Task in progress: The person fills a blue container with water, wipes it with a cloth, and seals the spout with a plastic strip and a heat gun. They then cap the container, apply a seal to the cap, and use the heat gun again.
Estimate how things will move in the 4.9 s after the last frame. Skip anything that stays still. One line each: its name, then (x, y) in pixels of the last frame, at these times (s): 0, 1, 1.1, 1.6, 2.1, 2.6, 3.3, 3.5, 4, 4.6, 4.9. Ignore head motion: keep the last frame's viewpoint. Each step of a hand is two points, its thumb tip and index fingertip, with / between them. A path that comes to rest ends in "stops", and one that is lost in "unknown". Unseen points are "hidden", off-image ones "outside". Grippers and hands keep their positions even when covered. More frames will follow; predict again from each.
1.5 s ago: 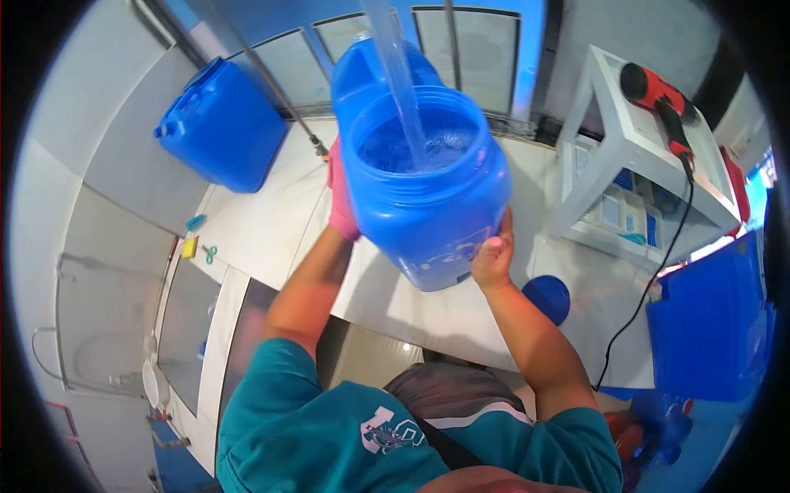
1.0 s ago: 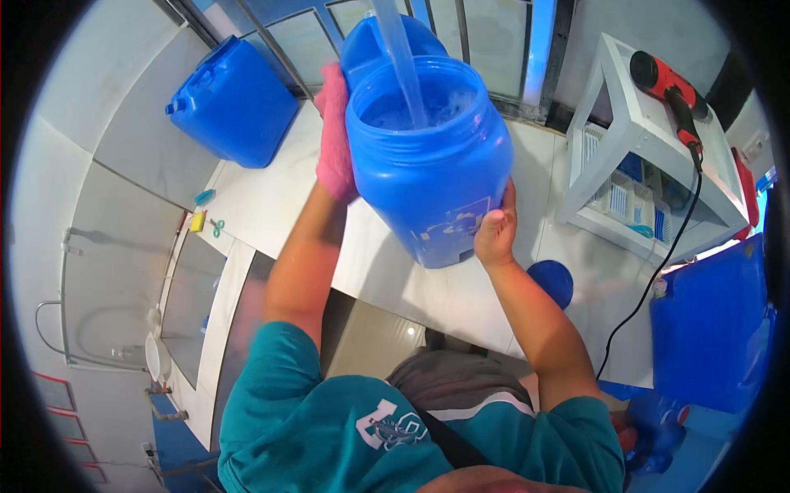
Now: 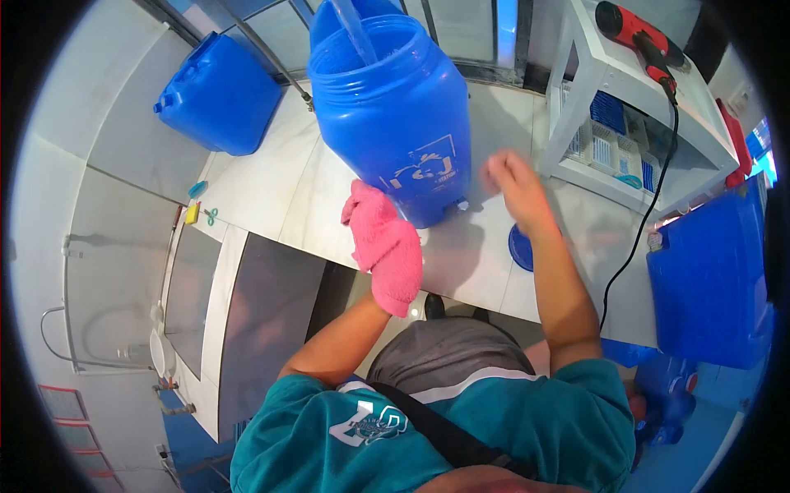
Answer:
pink cloth: (384, 246) (465, 88) (469, 132) (468, 141) (558, 200) (634, 256) (537, 132) (529, 117) (539, 150) (549, 134) (572, 140)
round dark blue cap: (522, 248) (522, 248) (522, 248) (522, 248) (538, 244) (552, 240) (576, 212) hidden hidden hidden (607, 253)
left hand: (424, 203)/(403, 175) (305, 125)/(308, 82) (301, 127)/(311, 86) (296, 135)/(313, 93) (447, 251)/(423, 217) (544, 240)/(535, 214) (546, 148)/(591, 151) (546, 155)/(595, 149) (533, 155)/(592, 150) (501, 168)/(585, 142) (582, 296)/(603, 233)
right hand: (492, 159)/(481, 163) (450, 37)/(420, 49) (468, 89)/(444, 95) (472, 70)/(444, 82) (629, 236)/(620, 198) (676, 284)/(672, 247) (577, 199)/(587, 156) (574, 198)/(578, 155) (573, 210)/(579, 168) (578, 257)/(605, 196) (667, 235)/(659, 201)

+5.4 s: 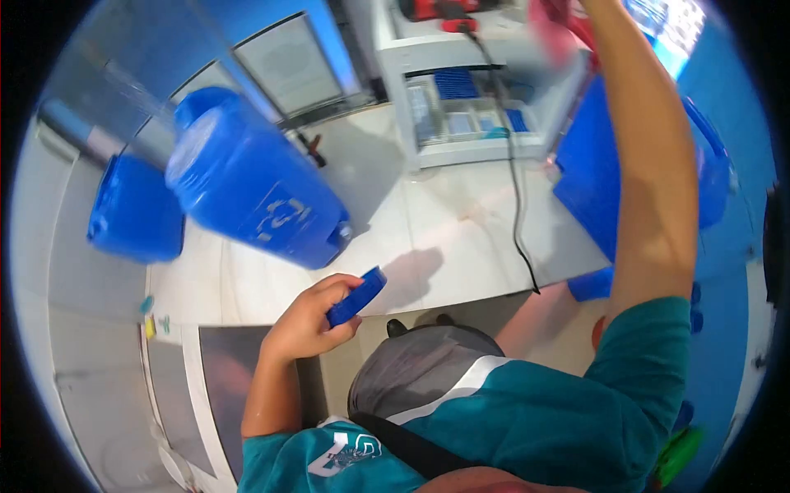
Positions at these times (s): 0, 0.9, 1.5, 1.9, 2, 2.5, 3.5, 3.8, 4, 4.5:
pink cloth: (555, 27) (518, 25) stops
round dark blue cap: (355, 297) (168, 248) (201, 134) (200, 136) (200, 135) (196, 142) stops
printed plastic seal band: hidden hidden hidden hidden hidden (424, 113) (249, 312) (263, 326) (266, 337) (269, 366)
printed plastic seal band: hidden hidden hidden hidden hidden hidden (405, 169) (417, 167) (416, 165) (425, 103)
left hand: (347, 325)/(344, 308) (145, 250)/(121, 227) (211, 155)/(211, 99) (229, 127)/(198, 109) (229, 126)/(199, 107) (167, 159)/(159, 141) (250, 331)/(238, 308) (268, 338)/(259, 330) (272, 346)/(264, 343) (269, 373)/(260, 370)
right hand: outside (339, 149)/(328, 129) (429, 119)/(429, 115) (424, 115)/(427, 113) (426, 102)/(426, 97) (425, 115)/(430, 111) (429, 144)/(444, 137) (449, 171)/(464, 168) (448, 167)/(457, 164) (425, 78)/(420, 73)

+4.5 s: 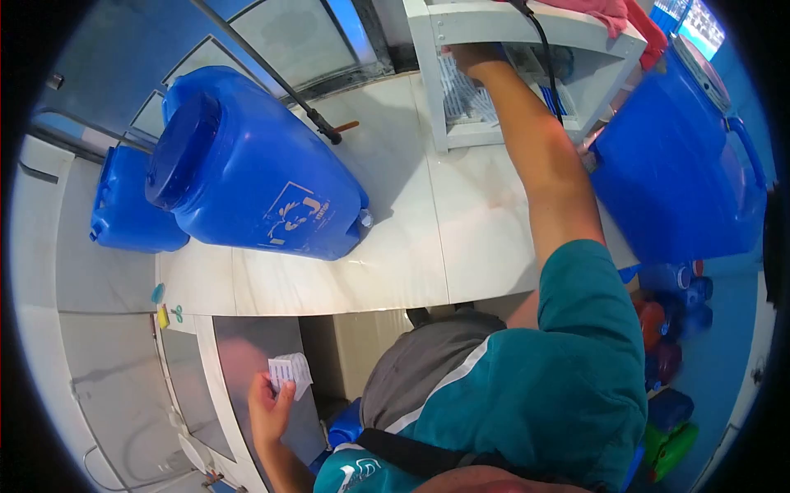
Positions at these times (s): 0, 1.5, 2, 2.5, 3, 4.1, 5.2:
printed plastic seal band: (290, 373) (230, 376) (165, 123) (162, 173) (191, 170) (185, 168) (185, 176)
red and black heat gun: outside outside outside outside outside (615, 60) (465, 183)
left hand: (290, 381)/(281, 378) (171, 427)/(195, 286) (131, 153)/(138, 145) (142, 227)/(137, 196) (198, 169)/(196, 77) (182, 205)/(210, 88) (188, 176)/(189, 78)
right hand: (454, 49)/(449, 43) (230, 392)/(227, 338) (173, 82)/(192, 78) (181, 158)/(197, 127) outside (592, 184)/(578, 79) (483, 278)/(461, 238)

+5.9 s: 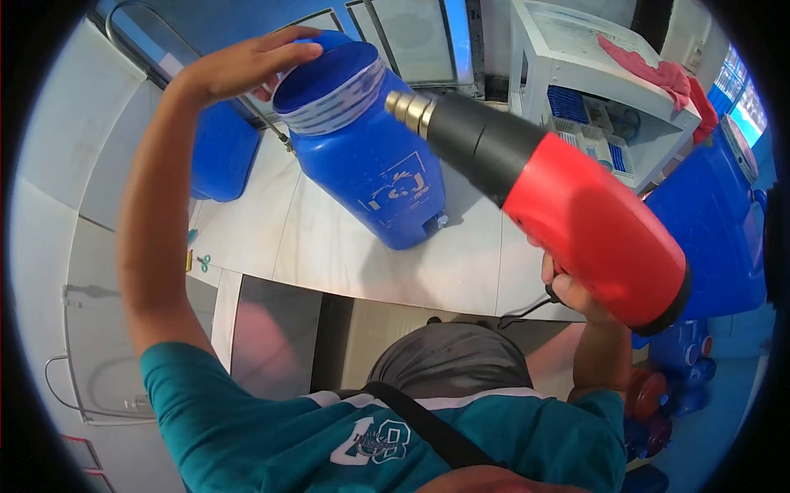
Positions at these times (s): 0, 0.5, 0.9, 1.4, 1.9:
red and black heat gun: (568, 203) (538, 203) (548, 217) (521, 234) (582, 198)
left hand: (320, 52)/(318, 33) (317, 38)/(331, 8) (299, 50)/(301, 36) (291, 40)/(310, 31) (419, 1)/(392, 7)
right hand: (552, 268)/(543, 254) (543, 276)/(536, 251) (552, 276)/(538, 245) (416, 178)/(396, 138) (564, 281)/(560, 234)

